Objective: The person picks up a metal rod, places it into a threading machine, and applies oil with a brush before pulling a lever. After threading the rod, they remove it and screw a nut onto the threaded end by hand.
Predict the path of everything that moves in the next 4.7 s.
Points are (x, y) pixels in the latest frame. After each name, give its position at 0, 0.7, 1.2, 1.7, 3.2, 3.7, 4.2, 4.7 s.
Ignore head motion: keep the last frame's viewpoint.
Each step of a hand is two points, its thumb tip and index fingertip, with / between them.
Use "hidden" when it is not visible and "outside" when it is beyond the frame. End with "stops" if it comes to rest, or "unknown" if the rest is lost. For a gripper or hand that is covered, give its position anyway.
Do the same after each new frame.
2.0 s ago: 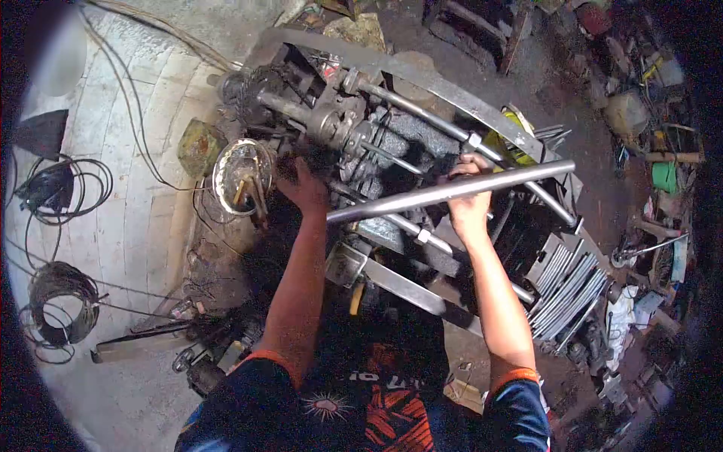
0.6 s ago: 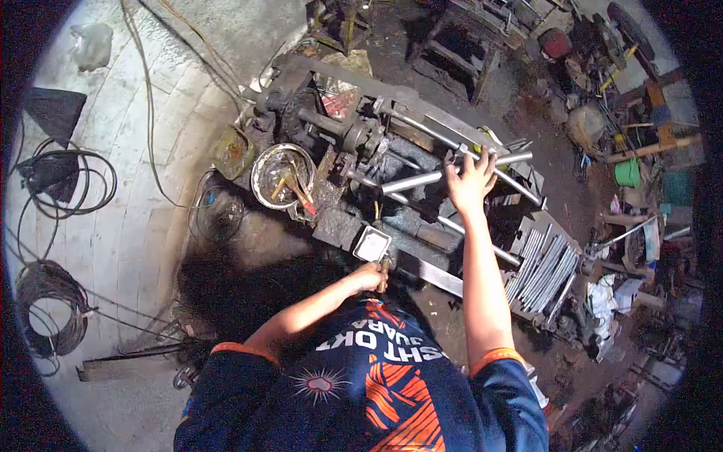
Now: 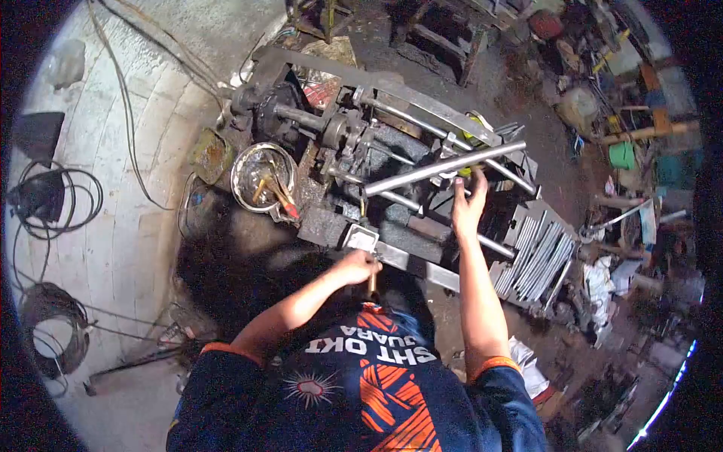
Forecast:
sliding vise with steel T-handle: (447, 166) (440, 174) (438, 183) (439, 189) (436, 174) (441, 184) (444, 197) (451, 204)
left hand: (380, 267)/(374, 269) (388, 201)/(385, 197) (385, 198)/(380, 195) (387, 197)/(381, 197) (386, 199)/(381, 193) (387, 196)/(380, 197) stops
right hand: (460, 180)/(474, 168) (448, 149)/(443, 150) (454, 149)/(445, 158) (452, 151)/(443, 161) (457, 152)/(444, 150) (456, 165)/(451, 146) (458, 155)/(446, 153) (461, 150)/(449, 152)

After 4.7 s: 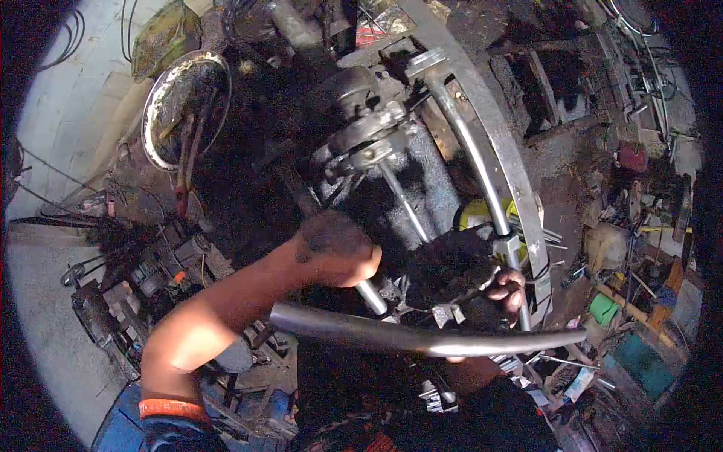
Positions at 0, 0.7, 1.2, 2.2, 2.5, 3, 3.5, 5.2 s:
sliding vise with steel T-handle: (434, 342) (427, 339) (457, 316) (468, 311) (469, 302) (462, 309) (458, 302) (429, 339)
thin metal rod: (404, 202) (401, 201) (415, 225) (429, 233) (428, 241) (423, 251) (420, 238) (403, 197)
left hand: (359, 267)/(348, 259) (357, 264)/(350, 257) (355, 265)/(347, 252) (343, 266)/(346, 260) (345, 245)/(344, 238) (353, 249)/(344, 251) (353, 252)/(339, 247) (356, 256)/(347, 252)
right hand: (510, 275)/(491, 259) (499, 268)/(480, 258) (499, 318)/(491, 291) (464, 291)/(477, 289) (462, 288)/(478, 296) (475, 296)/(497, 298) (462, 285)/(480, 293) (459, 273)/(471, 286)

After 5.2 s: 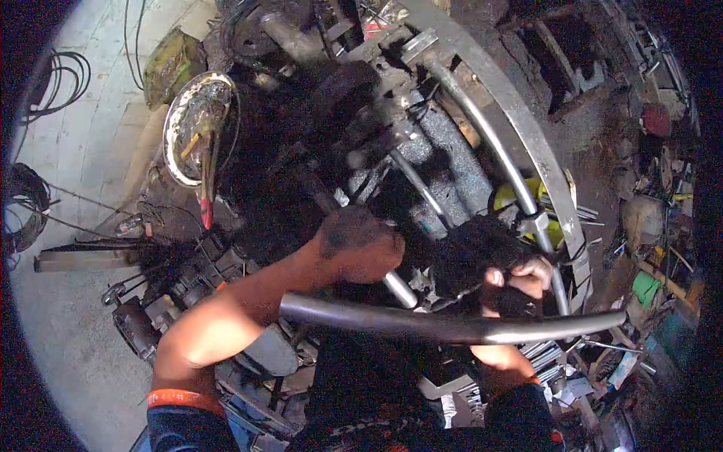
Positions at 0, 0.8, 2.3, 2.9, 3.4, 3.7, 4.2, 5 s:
sliding vise with steel T-handle: (456, 330) (467, 317) (472, 342) (460, 340) (465, 327) (482, 308) (509, 357) (507, 338)
thin metal rod: (419, 185) (419, 193) (428, 193) (421, 189) (423, 190) (414, 191) (410, 274) (399, 270)
left hand: (382, 250)/(373, 247) (386, 258)/(379, 247) (386, 257)/(371, 259) (395, 255)/(373, 259) (389, 262)/(383, 251) (397, 258)/(385, 265) (377, 266)/(389, 255) (304, 338)/(311, 337)
right hand: (484, 258)/(498, 271) (486, 264)/(504, 280) (450, 250)/(470, 263) (459, 251)/(480, 266) (475, 267)/(502, 282) (486, 263)/(506, 279) (505, 378)/(553, 359) (438, 346)/(511, 296)

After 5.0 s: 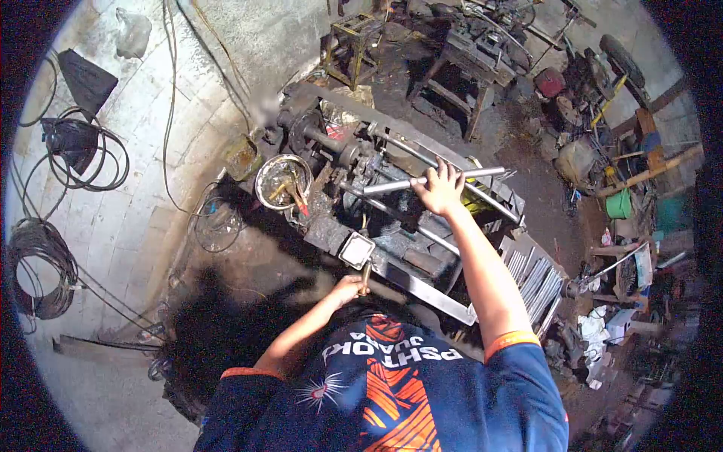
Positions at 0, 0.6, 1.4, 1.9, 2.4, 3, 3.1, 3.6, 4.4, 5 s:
left hand: (366, 282)/(369, 285) (370, 294)/(370, 281) (371, 289)/(373, 283) (369, 293)/(356, 282) (376, 293)/(371, 277) (363, 293)/(370, 285) (363, 292)/(371, 285) (373, 292)/(371, 291) (371, 297)/(374, 288) (362, 293)/(367, 284)
right hand: (412, 185)/(428, 172) (410, 185)/(427, 173) (438, 184)/(434, 177) (443, 188)/(431, 176) (425, 182)/(430, 173) (406, 179)/(421, 172) (408, 178)/(435, 168) (406, 174)/(451, 174) (405, 179)/(438, 170) (428, 170)/(469, 178)

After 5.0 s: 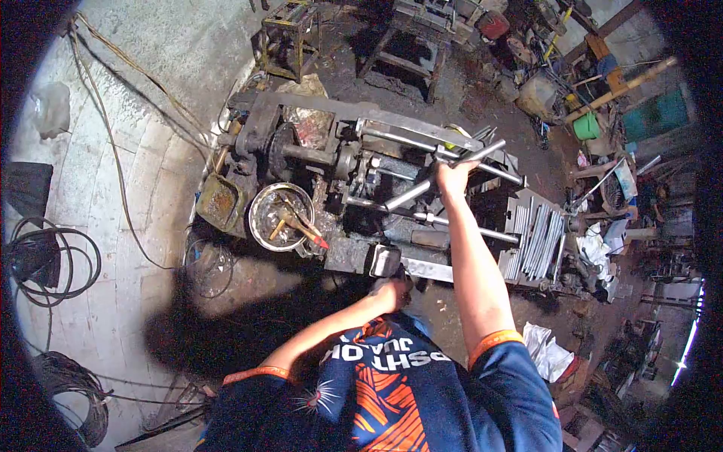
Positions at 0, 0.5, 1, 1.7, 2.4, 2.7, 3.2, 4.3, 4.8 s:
right hand: (441, 164)/(481, 161) (439, 165)/(480, 160) (439, 164)/(481, 159) (432, 164)/(477, 158) (431, 162)/(478, 153) (432, 164)/(477, 155) (434, 165)/(461, 151) (454, 172)/(455, 170) (464, 170)/(457, 169)

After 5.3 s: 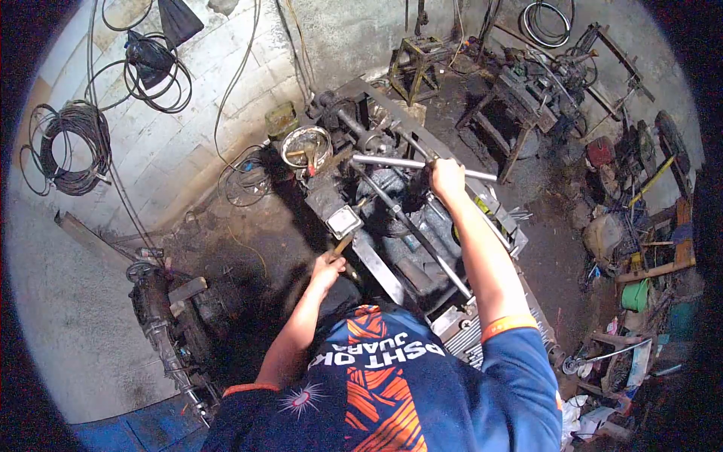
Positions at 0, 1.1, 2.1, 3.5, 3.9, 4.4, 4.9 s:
left hand: (344, 260)/(337, 251) (337, 261)/(331, 254) (338, 265)/(338, 257) (341, 263)/(336, 258) (337, 261)/(335, 257) (330, 257)/(334, 256) (326, 256)/(334, 254)

